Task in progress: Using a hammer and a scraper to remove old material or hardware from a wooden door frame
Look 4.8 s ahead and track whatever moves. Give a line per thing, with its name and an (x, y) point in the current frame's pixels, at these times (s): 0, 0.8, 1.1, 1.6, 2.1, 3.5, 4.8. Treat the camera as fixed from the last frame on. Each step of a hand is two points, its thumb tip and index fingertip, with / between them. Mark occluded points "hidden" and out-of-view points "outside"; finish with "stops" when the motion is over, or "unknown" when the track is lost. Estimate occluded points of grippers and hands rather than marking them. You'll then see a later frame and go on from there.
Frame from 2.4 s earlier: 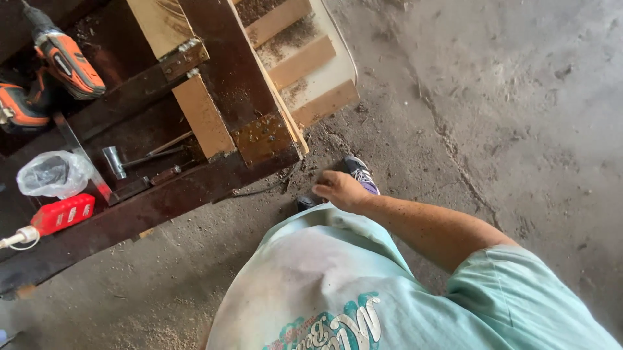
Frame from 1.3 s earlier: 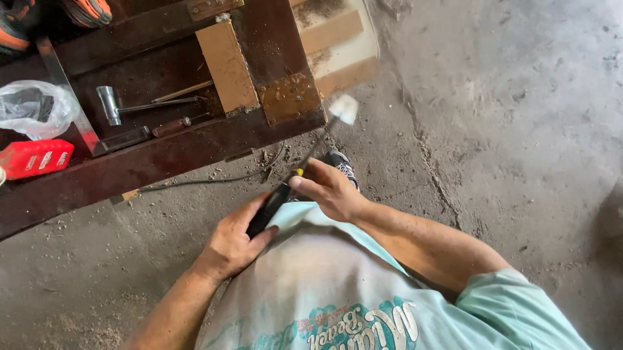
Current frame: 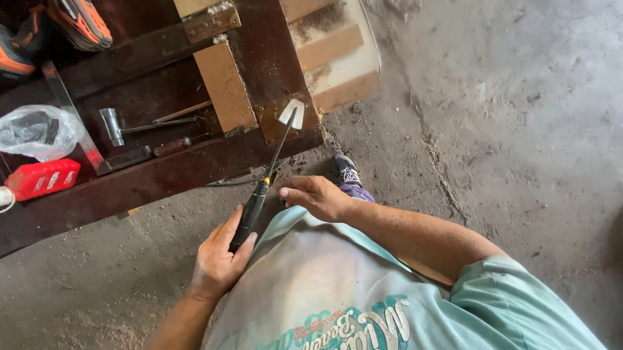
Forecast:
claw hammer with black and yellow handle: (268, 177) (269, 185) (265, 191) (161, 217) (200, 221) (232, 184) (221, 183)
left hand: (252, 236)/(240, 206) (251, 241)/(241, 212) (246, 254)/(237, 224) (186, 280)/(159, 261) (199, 288)/(182, 259) (245, 233)/(234, 229) (237, 227)/(229, 233)
right hand: (282, 191)/(278, 197) (295, 199)/(305, 207) (298, 201)/(299, 197) (281, 157)/(279, 118) (254, 152)/(253, 113) (329, 150)/(325, 118) (322, 156)/(314, 114)

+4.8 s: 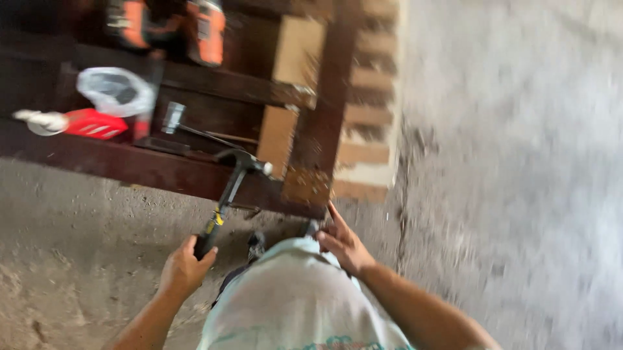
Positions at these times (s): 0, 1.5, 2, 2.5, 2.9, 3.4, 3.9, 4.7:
claw hammer with black and yellow handle: (224, 206) (229, 204) (228, 205) (227, 206) (224, 206) (192, 167) (173, 152) (183, 141)
left hand: (215, 250)/(204, 251) (224, 260)/(214, 244) (225, 260)/(212, 243) (222, 256)/(215, 246) (212, 251)/(206, 250) (168, 216)/(168, 209) (143, 190)/(135, 159) (171, 188)/(168, 161)

